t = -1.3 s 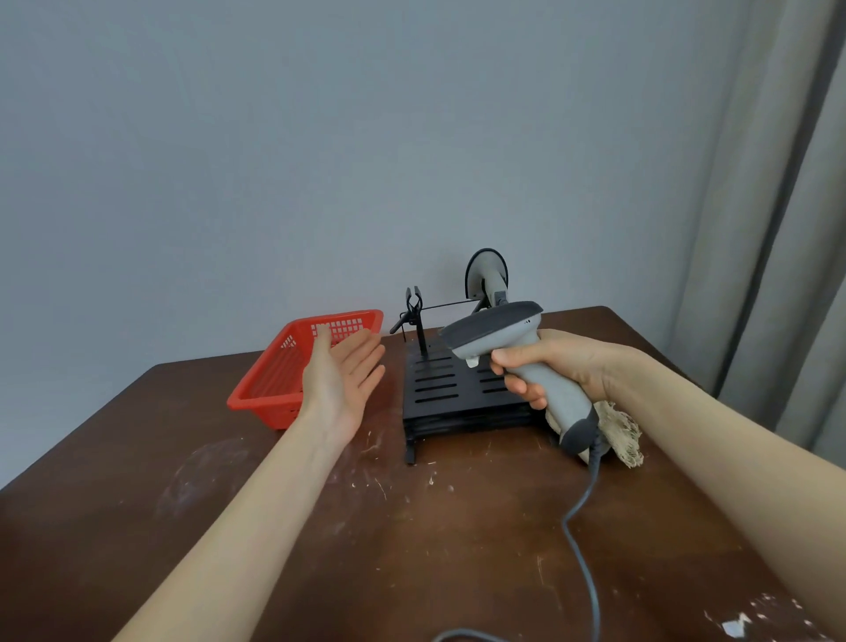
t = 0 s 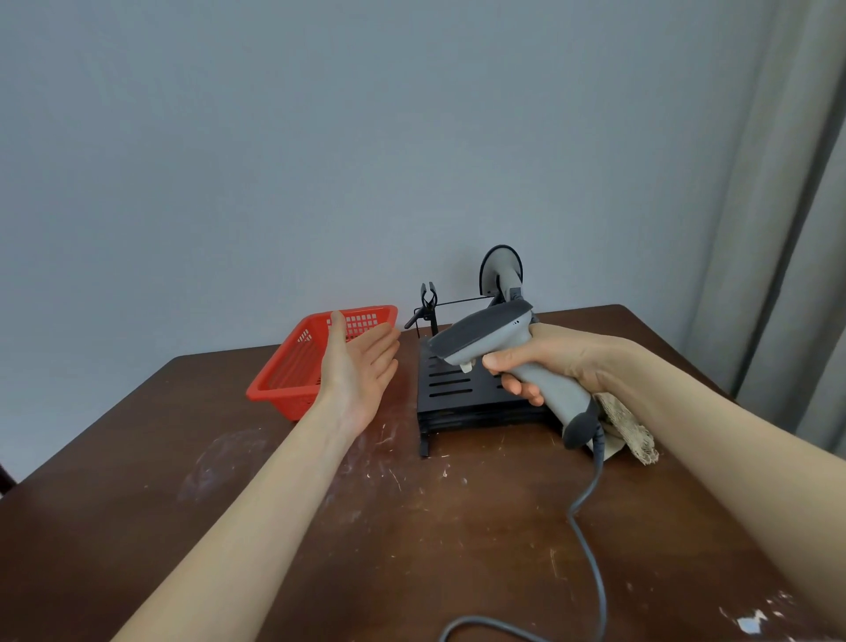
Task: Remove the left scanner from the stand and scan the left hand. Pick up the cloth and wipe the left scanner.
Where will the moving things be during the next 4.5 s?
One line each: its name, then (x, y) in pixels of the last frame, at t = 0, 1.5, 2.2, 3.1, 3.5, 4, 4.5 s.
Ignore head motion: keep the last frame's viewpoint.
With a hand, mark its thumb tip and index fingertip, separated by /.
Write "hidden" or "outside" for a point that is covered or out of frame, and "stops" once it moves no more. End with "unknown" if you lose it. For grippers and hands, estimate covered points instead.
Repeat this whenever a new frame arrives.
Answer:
gray corded barcode scanner: (521, 363) (528, 355) (529, 312) (493, 318) (494, 325) (503, 318) (515, 313)
frayed beige cloth: (627, 428) (627, 428) (627, 428) (624, 435) (612, 446) (601, 338) (573, 310)
left hand: (341, 309)/(392, 326) (360, 301)/(409, 318) (573, 360)/(533, 338) (509, 338)/(521, 348) (501, 346)/(520, 353) (527, 354)/(529, 355) (511, 330)/(540, 336)
right hand: (475, 363)/(492, 374) (487, 343)/(490, 363) (515, 269)/(493, 302) (594, 411)/(604, 402) (600, 436)/(580, 422) (589, 326)/(592, 323) (556, 304)/(519, 283)

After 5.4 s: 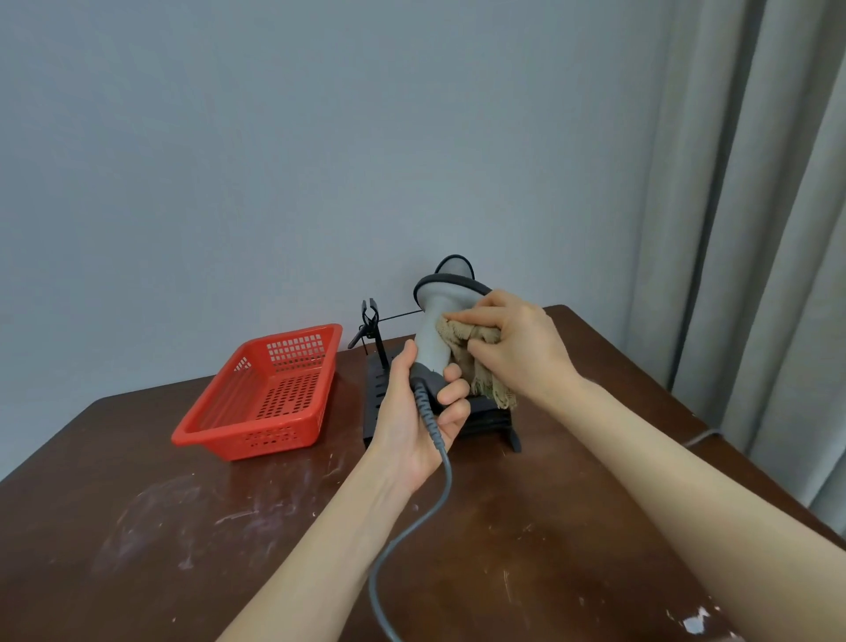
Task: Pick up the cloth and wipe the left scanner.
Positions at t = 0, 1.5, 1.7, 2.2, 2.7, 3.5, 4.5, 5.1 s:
gray corded barcode scanner: (438, 328) (435, 326) (439, 331) (425, 343) (414, 347) (413, 338) (402, 346) (423, 359)
frayed beige cloth: (480, 357) (461, 393) (474, 356) (460, 394) (451, 413) (437, 390) (439, 418) (447, 383)
left hand: (418, 338)/(454, 359) (407, 336)/(451, 357) (410, 345)/(450, 374) (447, 394)/(452, 372) (445, 404)/(426, 353) (442, 398)/(414, 341) (422, 412)/(427, 392) (439, 416)/(437, 407)
right hand: (469, 333)/(442, 313) (446, 360)/(411, 339) (460, 320)/(441, 304) (449, 354)/(410, 343) (440, 373)/(402, 370) (433, 354)/(411, 346) (440, 375)/(394, 366) (451, 341)/(418, 321)

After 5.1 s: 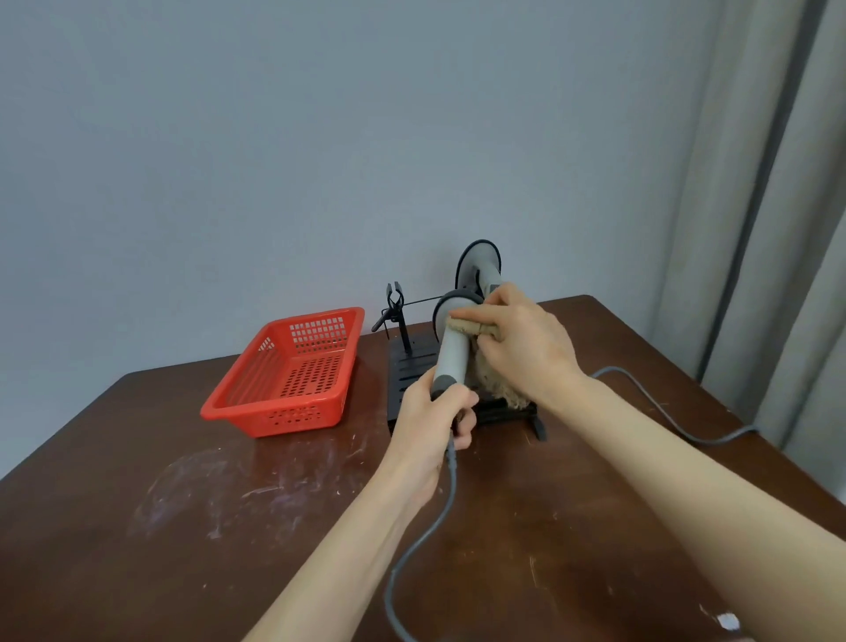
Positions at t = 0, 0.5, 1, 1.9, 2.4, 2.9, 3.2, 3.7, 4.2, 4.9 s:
gray corded barcode scanner: (453, 342) (430, 334) (449, 341) (431, 318) (454, 328) (467, 325) (445, 321) (471, 316) (454, 324) (470, 327)
frayed beige cloth: (486, 364) (483, 359) (482, 364) (503, 373) (494, 397) (495, 369) (510, 393) (520, 361) (536, 332) (500, 359)
left hand: (469, 400)/(467, 390) (409, 353)/(434, 357) (432, 366)/(459, 361) (403, 356)/(439, 353) (427, 366)/(462, 368) (441, 374)/(474, 378) (425, 372)/(462, 376) (458, 359)/(495, 382) (467, 378)/(477, 365) (486, 423)/(498, 372)
right hand: (481, 325)/(448, 303) (488, 328)/(473, 310) (469, 320)/(448, 311) (506, 340)/(486, 323) (469, 356)/(439, 345) (485, 331)/(456, 319) (491, 358)/(471, 351) (478, 319)/(457, 335) (535, 302)/(519, 280) (486, 334)/(461, 330)

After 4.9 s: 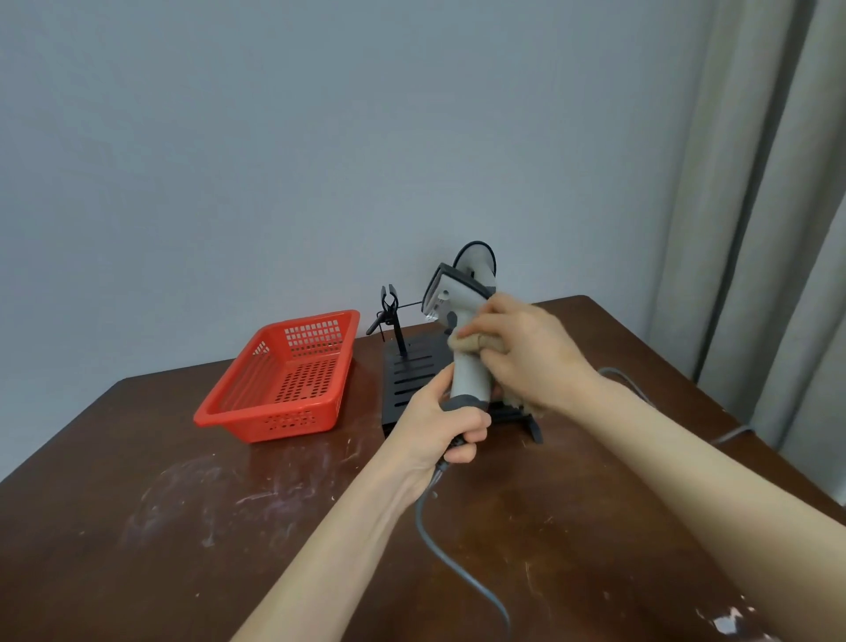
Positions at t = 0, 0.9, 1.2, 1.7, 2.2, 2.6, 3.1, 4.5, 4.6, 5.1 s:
gray corded barcode scanner: (464, 331) (443, 340) (446, 336) (457, 335) (462, 330) (447, 341) (460, 353) hidden hidden (437, 337)
frayed beige cloth: (494, 363) (491, 444) (505, 362) (499, 363) (486, 374) (511, 361) (499, 375) (501, 392) (513, 375) (525, 355)
left hand: (481, 427)/(492, 376) (427, 361)/(461, 374) (418, 360)/(462, 378) (422, 360)/(472, 365) (428, 350)/(483, 370) (432, 371)/(470, 395) (439, 380)/(470, 411) unknown
right hand: (479, 338)/(455, 334) (474, 401)/(434, 391) (510, 329)/(487, 313) (489, 323)/(472, 314) (468, 347)/(441, 350) (511, 327)/(493, 310) (487, 337)/(462, 329) (475, 360)/(461, 347) (486, 338)/(475, 331) (518, 313)/(502, 293)

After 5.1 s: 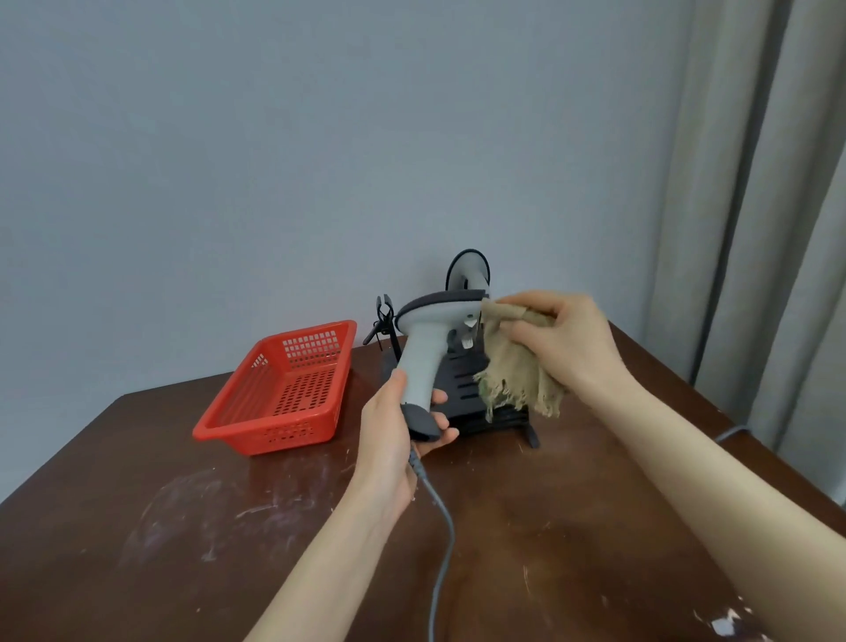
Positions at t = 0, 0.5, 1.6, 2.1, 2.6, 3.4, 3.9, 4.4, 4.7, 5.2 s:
gray corded barcode scanner: (428, 347) (443, 342) (472, 329) (462, 330) (530, 320) (525, 374) (527, 377) (525, 378) stops
frayed beige cloth: (516, 363) (502, 393) (514, 394) (537, 404) (624, 322) (621, 350) (578, 372) (581, 370) (596, 370) (586, 375)
left hand: (403, 369)/(428, 374) (417, 371)/(454, 390) (443, 364)/(485, 385) (436, 351)/(482, 375) (518, 356)/(542, 357) (498, 350)/(551, 383) (505, 350)/(551, 392) (505, 352)/(549, 392) (505, 355)/(547, 396) (501, 353)/(541, 391)
right hand: (507, 322)/(491, 302) (498, 348)/(465, 334) (507, 355)/(472, 349) (508, 366)/(482, 350) (617, 278)/(587, 285) (599, 295)/(582, 288) (551, 298)/(541, 289) (541, 300)/(536, 292) (556, 305)/(557, 298) (538, 312)/(540, 312)

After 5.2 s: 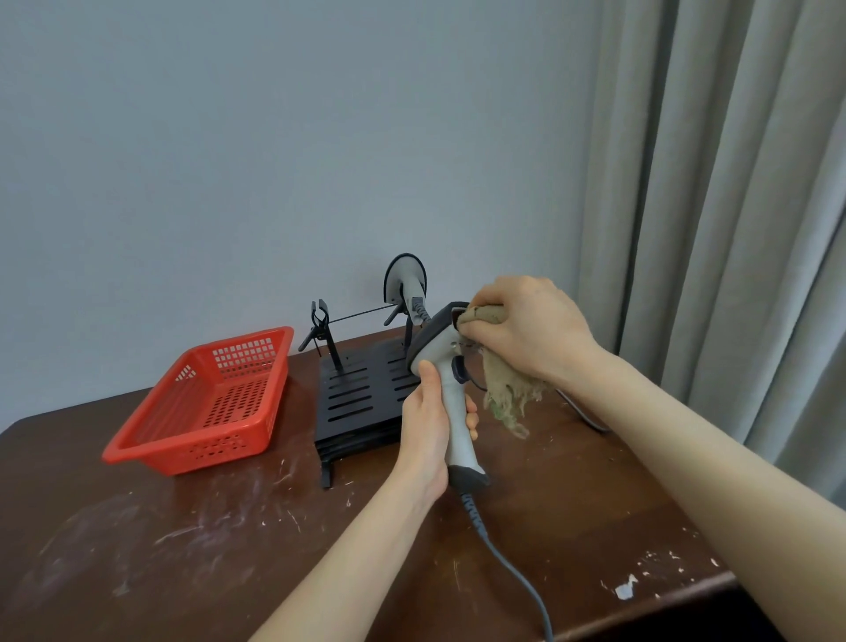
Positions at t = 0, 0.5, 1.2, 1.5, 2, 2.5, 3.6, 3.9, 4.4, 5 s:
gray corded barcode scanner: (449, 377) (447, 376) (441, 377) (440, 376) (443, 379) (440, 380) (427, 383) stops
frayed beige cloth: (506, 371) (501, 370) (545, 359) (518, 355) (497, 360) (511, 367) (477, 381) (504, 383) (479, 381) (518, 374)
left hand: (431, 354)/(470, 388) (429, 353)/(467, 389) (419, 355)/(461, 393) (419, 357)/(462, 392) (424, 357)/(465, 393) (421, 358)/(461, 397) (401, 364)/(445, 388) (407, 363)/(449, 400) (406, 365)/(448, 393) (412, 368)/(451, 406)
right hand: (461, 313)/(464, 314) (456, 323)/(451, 320) (522, 322)/(499, 308) (490, 311)/(480, 304) (466, 303)/(463, 301) (463, 318)/(451, 313) (437, 329)/(422, 328) (459, 323)/(450, 329) (436, 327)/(423, 325) (477, 317)/(460, 318)

